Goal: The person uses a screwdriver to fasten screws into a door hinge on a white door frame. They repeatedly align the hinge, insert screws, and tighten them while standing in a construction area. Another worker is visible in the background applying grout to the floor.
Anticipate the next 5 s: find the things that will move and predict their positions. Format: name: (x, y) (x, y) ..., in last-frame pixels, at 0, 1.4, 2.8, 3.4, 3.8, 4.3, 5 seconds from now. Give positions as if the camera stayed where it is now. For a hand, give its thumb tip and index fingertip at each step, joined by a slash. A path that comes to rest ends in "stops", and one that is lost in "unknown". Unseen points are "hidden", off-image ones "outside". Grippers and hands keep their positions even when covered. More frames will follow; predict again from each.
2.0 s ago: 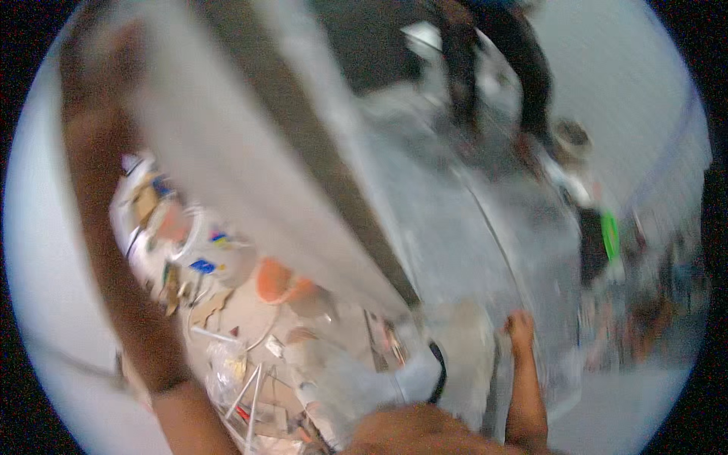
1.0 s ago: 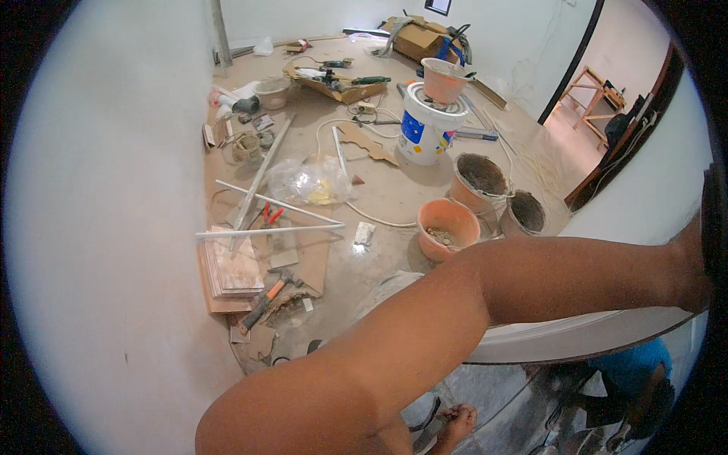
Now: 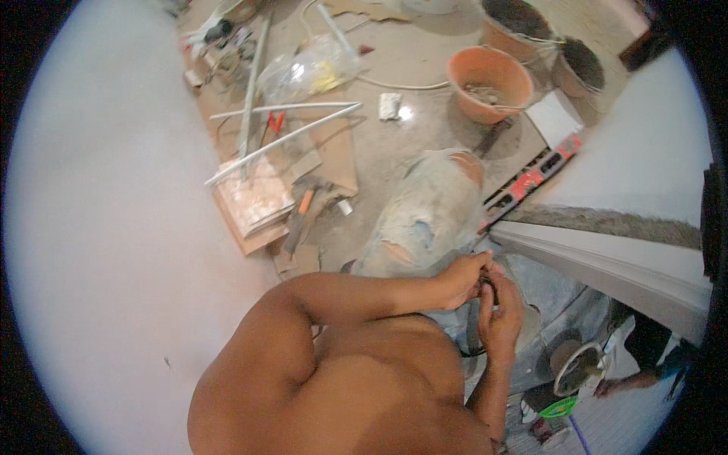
orange flag-patterned screwdriver: (465, 255) (465, 255) (465, 255) (464, 266) (463, 274) (537, 375) (530, 392)
left hand: (489, 253)/(499, 274) (471, 162)/(472, 178) unknown
right hand: (489, 289)/(491, 277) (566, 280)/(566, 273) (490, 266)/(496, 262) (440, 233)/(461, 218) (468, 265)/(475, 258) (507, 379)/(521, 353) (504, 392)/(515, 361)

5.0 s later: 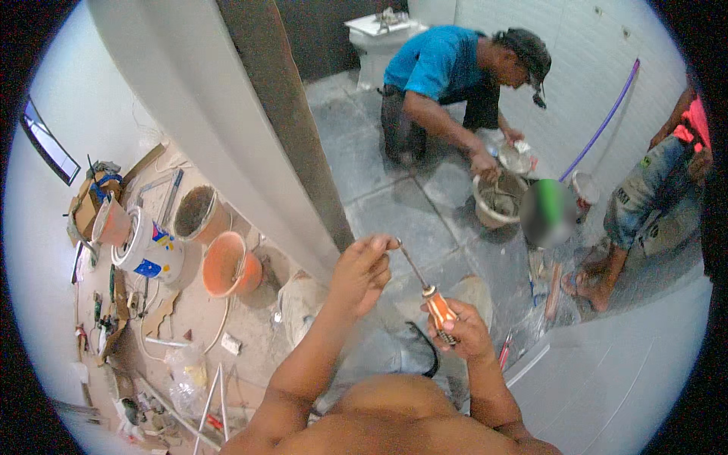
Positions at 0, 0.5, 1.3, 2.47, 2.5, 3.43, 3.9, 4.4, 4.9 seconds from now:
orange flag-patterned screwdriver: (435, 301) (435, 305) (429, 246) (419, 239) (418, 240) hidden hidden (448, 155) (403, 161)
white door strike plate: outside outside outside outside outside outside outside (106, 26) (69, 64)
small dark screw: (399, 243) (399, 209) (396, 139) (364, 120) (363, 120) hidden hidden (264, 60) (261, 95)
left hand: (373, 241)/(385, 243) (389, 248)/(398, 253) (334, 170)/(339, 150) unknown
right hand: (445, 323)/(425, 306) (441, 326)/(442, 311) (453, 272)/(434, 256) (447, 256)/(423, 239) (448, 256)/(424, 239) (575, 50)/(558, 20) (585, 46)/(576, 20) (466, 206)/(453, 185) (427, 197)/(415, 179)

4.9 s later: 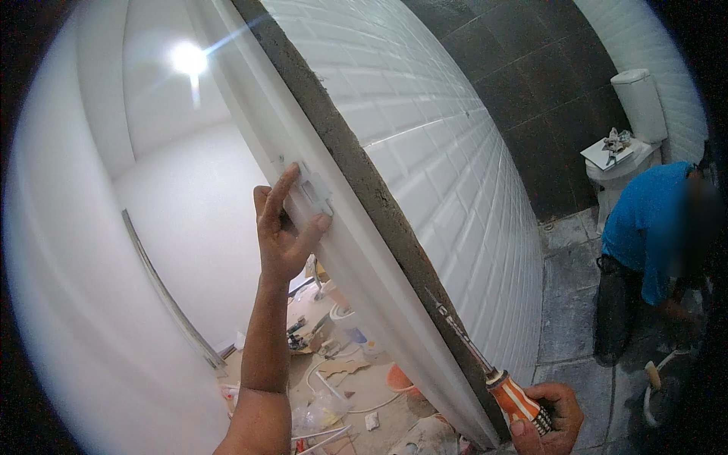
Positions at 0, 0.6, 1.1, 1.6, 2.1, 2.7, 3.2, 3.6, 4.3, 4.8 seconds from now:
orange flag-patterned screwdriver: (500, 384) (501, 385) (527, 283) (464, 205) (368, 183) (324, 181) (299, 165) (266, 142) (256, 179) (264, 226)
white door strike plate: (312, 192) (313, 197) (372, 180) (391, 161) (385, 150) (377, 144) (377, 147) (376, 150) (402, 135) (404, 141)
small dark screw: (431, 296) (435, 305) (416, 176) (357, 149) hidden hidden (311, 168) (294, 183) stops
left hand: (319, 220)/(294, 168) (326, 222)/(300, 172) (364, 219)/(335, 159) (369, 204)/(343, 148) (348, 203)/(322, 154) (333, 211)/(329, 175) (346, 204)/(327, 176) (335, 205)/(331, 176) (348, 158)/(332, 139) (347, 157)/(339, 147)
right hand: (517, 415)/(525, 395) (521, 416)/(525, 398) (555, 363)/(573, 319) (517, 325)/(539, 234) (387, 276)/(334, 174) (341, 260)/(296, 185) (271, 233)/(233, 161) (243, 209)/(213, 152) (224, 221)/(197, 171) (265, 287)/(218, 222)

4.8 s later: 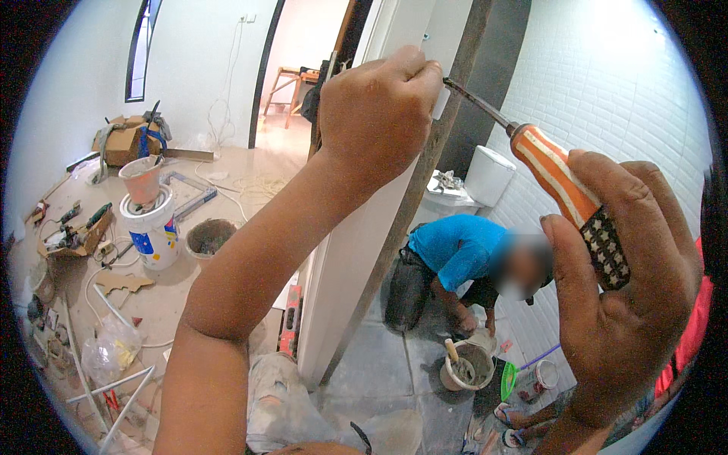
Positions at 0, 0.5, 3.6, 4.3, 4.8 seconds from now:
orange flag-patterned screwdriver: (544, 162) (542, 163) (592, 105) (560, 117) (623, 144)
left hand: (435, 85)/(435, 71) (427, 89)/(426, 83) (565, 120)/(547, 105) (415, 152)/(417, 126) (425, 145)/(421, 123)
right hand: (572, 227)/(586, 164) (571, 231)/(586, 164) (636, 165)/(632, 110) (633, 164)/(646, 91) (657, 208)/(691, 160)

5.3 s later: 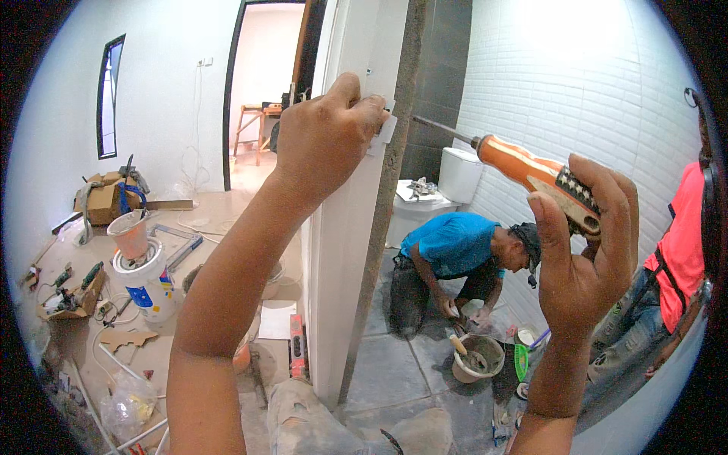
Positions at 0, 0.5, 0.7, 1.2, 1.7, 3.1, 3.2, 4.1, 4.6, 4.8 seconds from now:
orange flag-patterned screwdriver: (508, 159) (487, 139) (485, 140) (494, 126) (495, 111) (491, 137) (480, 149) (491, 104) (495, 137) (474, 154)
left hand: (383, 119)/(377, 103) (382, 110)/(371, 105) (385, 117)/(376, 103) (379, 155)/(367, 108) (370, 153)/(364, 138) (392, 156)/(388, 142) (392, 156)/(388, 142) (390, 157)/(386, 136) (396, 156)/(391, 140) (392, 158)/(386, 144)
right hand: (544, 196)/(575, 162) (524, 170)/(552, 139) (526, 171)/(554, 141) (539, 142)/(560, 120) (549, 112)/(570, 81) (539, 182)/(560, 132) (524, 200)/(545, 152) (563, 141)/(580, 78) (539, 173)/(562, 122) (517, 208)/(535, 162)

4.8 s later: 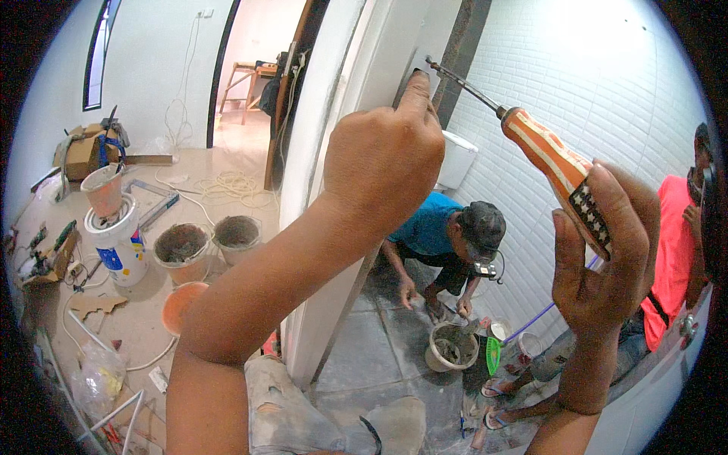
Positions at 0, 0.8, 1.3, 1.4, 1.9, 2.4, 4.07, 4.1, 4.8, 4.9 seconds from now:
orange flag-patterned screwdriver: (532, 140) (536, 130) (540, 135) (537, 133) (548, 106) (521, 158) (540, 125) (539, 121) (540, 112) (539, 112)
left hand: (419, 126)/(413, 110) (422, 124)/(416, 107) (425, 129)/(415, 113) (422, 135)/(414, 111) (423, 144)/(420, 104) (431, 138)/(423, 106) (449, 169)/(431, 109) (447, 167)/(431, 109) (407, 90)/(351, 73) (408, 89)/(351, 70)
right hand: (564, 208)/(598, 166) (581, 203)/(620, 155) (571, 204)/(613, 163) (570, 207)/(614, 163) (602, 169)/(620, 133) (545, 212)/(559, 184) (591, 177)/(578, 121) (594, 178)/(580, 122) (594, 180)/(576, 123) (596, 167)/(572, 114)

